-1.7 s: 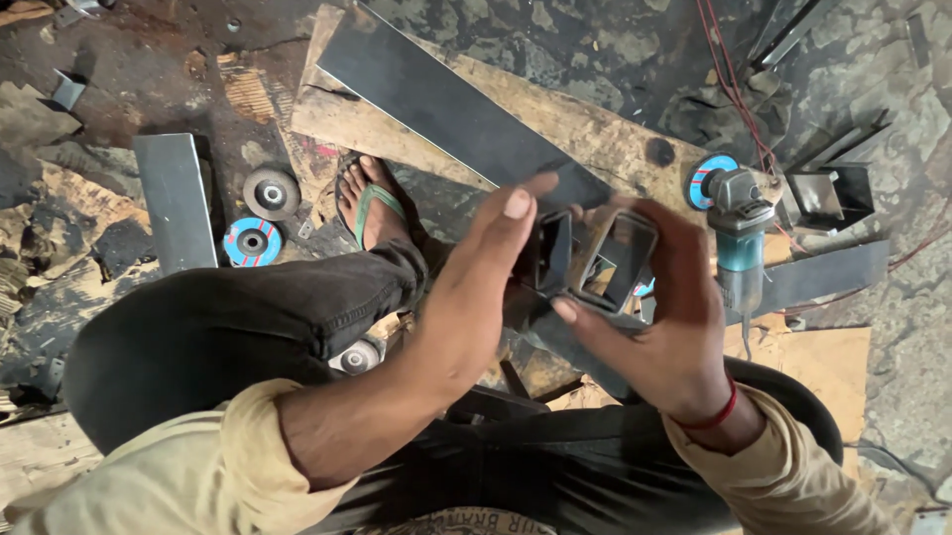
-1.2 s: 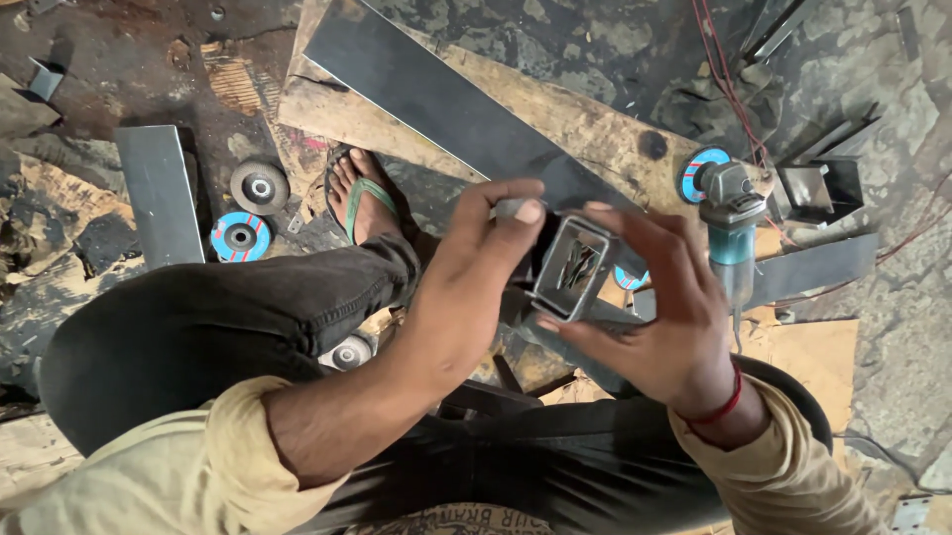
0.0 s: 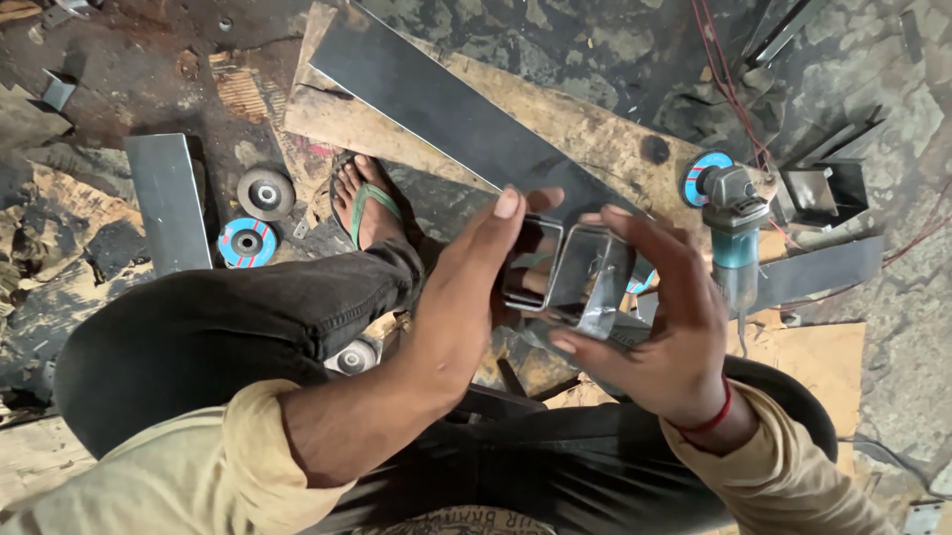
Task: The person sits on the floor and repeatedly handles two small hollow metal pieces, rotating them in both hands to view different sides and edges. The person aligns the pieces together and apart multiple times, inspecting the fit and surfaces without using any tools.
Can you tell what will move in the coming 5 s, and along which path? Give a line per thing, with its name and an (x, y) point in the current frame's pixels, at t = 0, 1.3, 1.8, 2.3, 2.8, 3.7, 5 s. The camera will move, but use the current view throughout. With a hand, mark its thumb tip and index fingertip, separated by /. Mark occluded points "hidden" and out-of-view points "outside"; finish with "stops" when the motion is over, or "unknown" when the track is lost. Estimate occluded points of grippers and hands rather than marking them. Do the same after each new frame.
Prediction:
square hollow metal piece: (533, 265) (542, 283) (547, 281) (554, 281) (557, 286) (540, 267) (545, 244)
U-shaped steel bracket: (593, 281) (588, 299) (599, 303) (605, 307) (612, 308) (585, 298) (600, 252)
left hand: (498, 200)/(556, 202) (520, 224)/(578, 225) (528, 224)/(581, 220) (537, 227)/(570, 238) (541, 229)/(564, 240) (578, 263)/(586, 228) (545, 252)/(560, 177)
right hand: (556, 330)/(627, 212) (537, 336)/(598, 235) (537, 330)/(622, 238) (540, 329)/(632, 241) (543, 334)/(639, 242) (530, 342)/(595, 224) (563, 304)/(645, 203)

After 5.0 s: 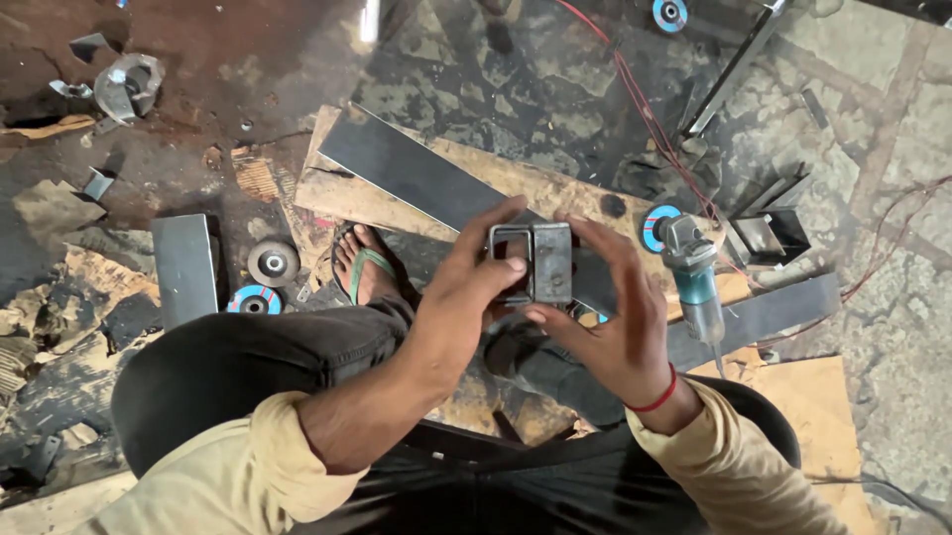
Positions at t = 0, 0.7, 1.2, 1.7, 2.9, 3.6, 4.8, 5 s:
square hollow metal piece: (509, 262) (506, 257) (490, 260) (493, 255) (499, 253) (485, 245) (476, 259) (475, 259)
U-shaped steel bracket: (552, 263) (556, 246) (574, 250) (556, 249) (562, 246) (552, 245) (541, 254) (538, 247)
U-shaped steel channel piece: hidden hidden (529, 253) (525, 246) (533, 225) (536, 218) (529, 224) (528, 220)
left hand: (508, 267)/(518, 209) (512, 257)/(524, 218) (505, 238)/(514, 221) (498, 235)/(513, 216) (496, 235)/(519, 212) (516, 254)/(509, 214) stops
right hand: (527, 311)/(581, 221) (546, 294)/(573, 239) (576, 291)/(598, 250) (550, 293)/(583, 264) (533, 289)/(614, 209) (539, 269)/(585, 212) (566, 264)/(574, 221) (567, 263)/(573, 220)

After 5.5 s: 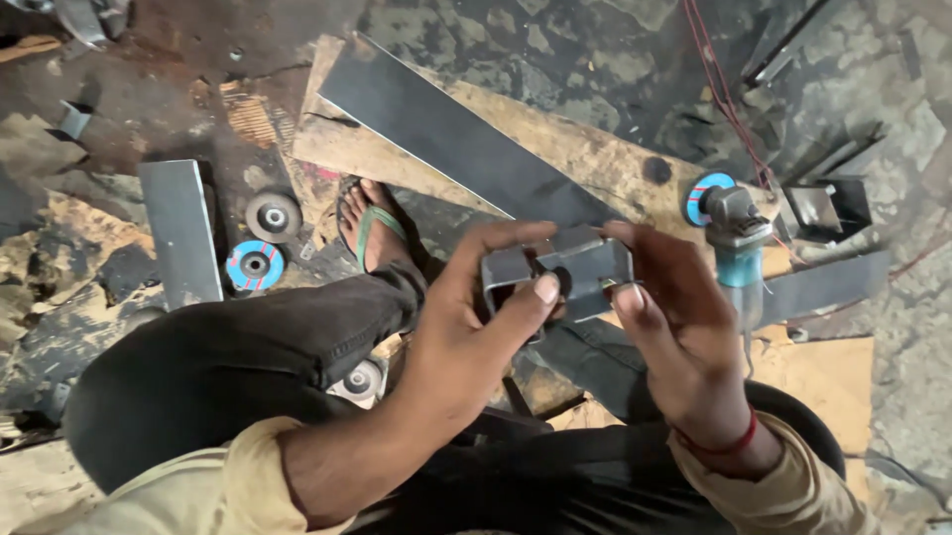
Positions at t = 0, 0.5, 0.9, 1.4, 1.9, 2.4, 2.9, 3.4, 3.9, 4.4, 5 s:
U-shaped steel bracket: (589, 270) (588, 275) (582, 272) (586, 276) (586, 288) (593, 286) (600, 289) (618, 288) (615, 282) (606, 284) (588, 270)
U-shaped steel channel piece: (574, 241) (573, 243) (568, 237) (574, 241) (576, 254) (586, 263) (588, 256) (562, 296) (585, 279) (585, 284) (575, 267)
left hand: (553, 287)/(546, 237) (555, 291)/(547, 240) (552, 288)/(542, 230) (557, 297)/(548, 237) (556, 307)/(553, 245) (557, 312)/(550, 248) (573, 309)/(558, 243) (546, 280)/(543, 240) (560, 278)/(558, 233) (558, 294)/(560, 246) (544, 272)/(537, 217)
right hand: (628, 292)/(628, 231) (620, 288)/(610, 235) (614, 286)/(620, 230) (615, 294)/(619, 240) (605, 298)/(610, 240) (598, 290)/(607, 253) (611, 283)/(611, 258) (628, 294)/(611, 262) (622, 298)/(617, 253) (614, 304)/(617, 252) (604, 286)/(601, 241)

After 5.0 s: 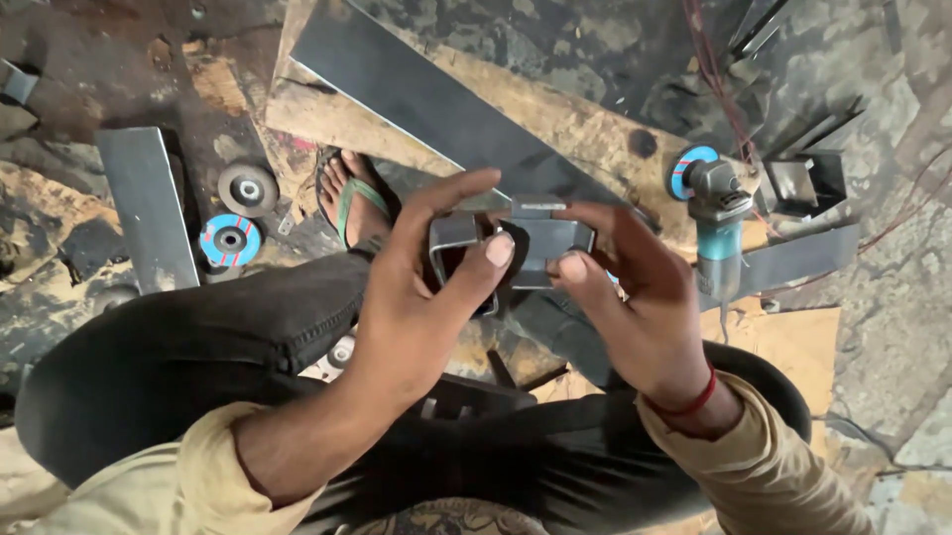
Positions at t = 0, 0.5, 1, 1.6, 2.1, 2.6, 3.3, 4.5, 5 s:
U-shaped steel channel piece: (535, 242) (530, 240) (554, 213) (546, 211) stops
left hand: (501, 248)/(495, 191) (499, 244)/(502, 199) (517, 258)/(522, 202) (517, 262)/(511, 195) (521, 265)/(509, 196) (506, 259)/(506, 203) (502, 254)/(509, 204) (509, 256)/(506, 208) (505, 253)/(500, 209)
right hand: (566, 261)/(565, 216) (558, 269)/(565, 211) (582, 272)/(603, 214) (588, 265)/(599, 216) (589, 262)/(591, 215) (588, 262)/(590, 217) (578, 268)/(597, 218) (587, 269)/(599, 218) (602, 258)/(600, 214)

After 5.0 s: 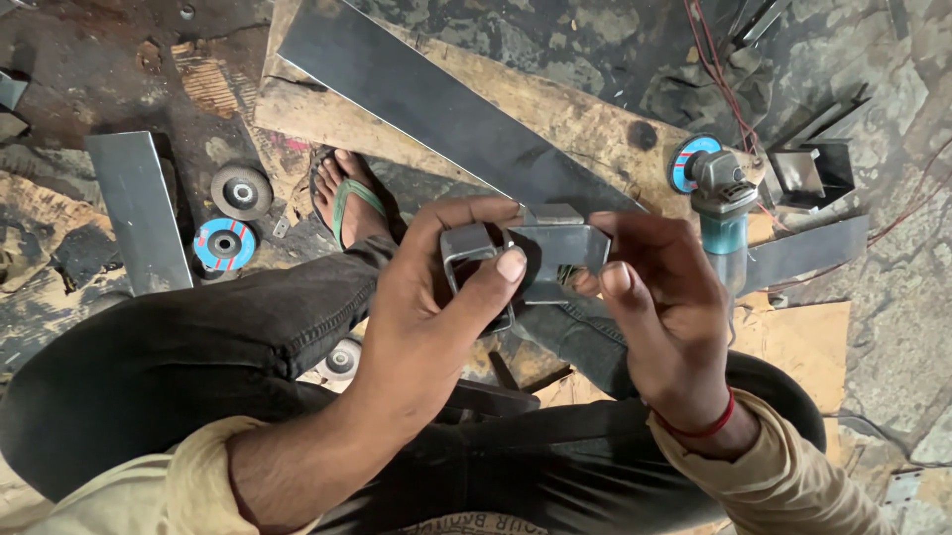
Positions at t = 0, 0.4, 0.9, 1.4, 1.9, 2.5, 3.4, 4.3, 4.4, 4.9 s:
U-shaped steel bracket: (565, 250) (563, 249) (563, 249) (558, 248) (560, 248) (567, 254) (620, 233) (610, 225) (614, 225) (599, 241)
U-shaped steel channel piece: (550, 217) (548, 215) (548, 216) (545, 218) (544, 238) (553, 249) (537, 234) (550, 236) stops
left hand: (514, 265)/(507, 217) (511, 261)/(505, 215) (510, 257)/(506, 214) (510, 258)/(504, 210) (504, 247)/(507, 196) (505, 243)/(523, 207) (500, 237)/(508, 190) (511, 254)/(517, 189) (515, 257)/(519, 189) (538, 281)/(525, 187)
right hand: (612, 266)/(608, 220) (611, 265)/(610, 222) (599, 273)/(609, 221) (592, 271)/(605, 219) (578, 281)/(592, 213) (589, 288)/(591, 220) (636, 259)/(646, 213) (627, 277)/(651, 256) (621, 276)/(644, 250) (585, 303)/(626, 279)

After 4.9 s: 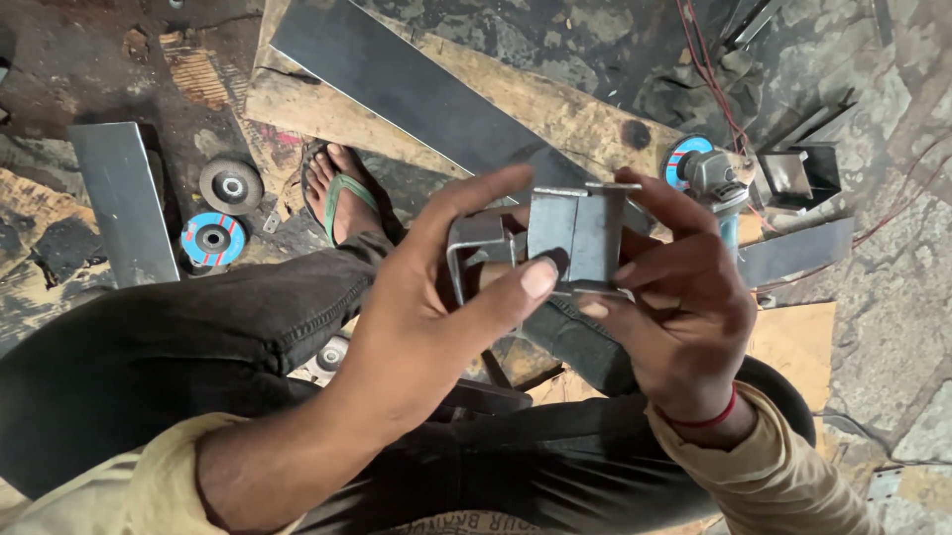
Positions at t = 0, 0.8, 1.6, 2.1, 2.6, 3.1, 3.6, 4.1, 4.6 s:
square hollow metal piece: (480, 259) (482, 266) (497, 275) (504, 284) (521, 296) (519, 299) (525, 307) (526, 312) (521, 297)
U-shaped steel bracket: (598, 238) (593, 254) (601, 272) (608, 282) (614, 297) (608, 301) (608, 311) (611, 319) (625, 325)
U-shaped steel channel piece: (553, 232) (547, 246) (556, 265) (560, 274) (569, 290) (564, 295) (568, 304) (570, 311) (579, 305)
left hand: (537, 275)/(524, 182) (562, 309)/(532, 188) (574, 331)/(545, 196) (580, 341)/(562, 210) (584, 365)/(572, 201) (584, 374)/(568, 200) (586, 382)/(564, 203) (586, 388)/(569, 209) (583, 355)/(576, 219)
right hand: (583, 300)/(624, 276) (574, 317)/(646, 203) (564, 330)/(629, 215) (570, 336)/(633, 220) (574, 355)/(640, 236) (567, 351)/(612, 233) (564, 363)/(607, 244) (563, 373)/(606, 249) (562, 368)/(617, 256)

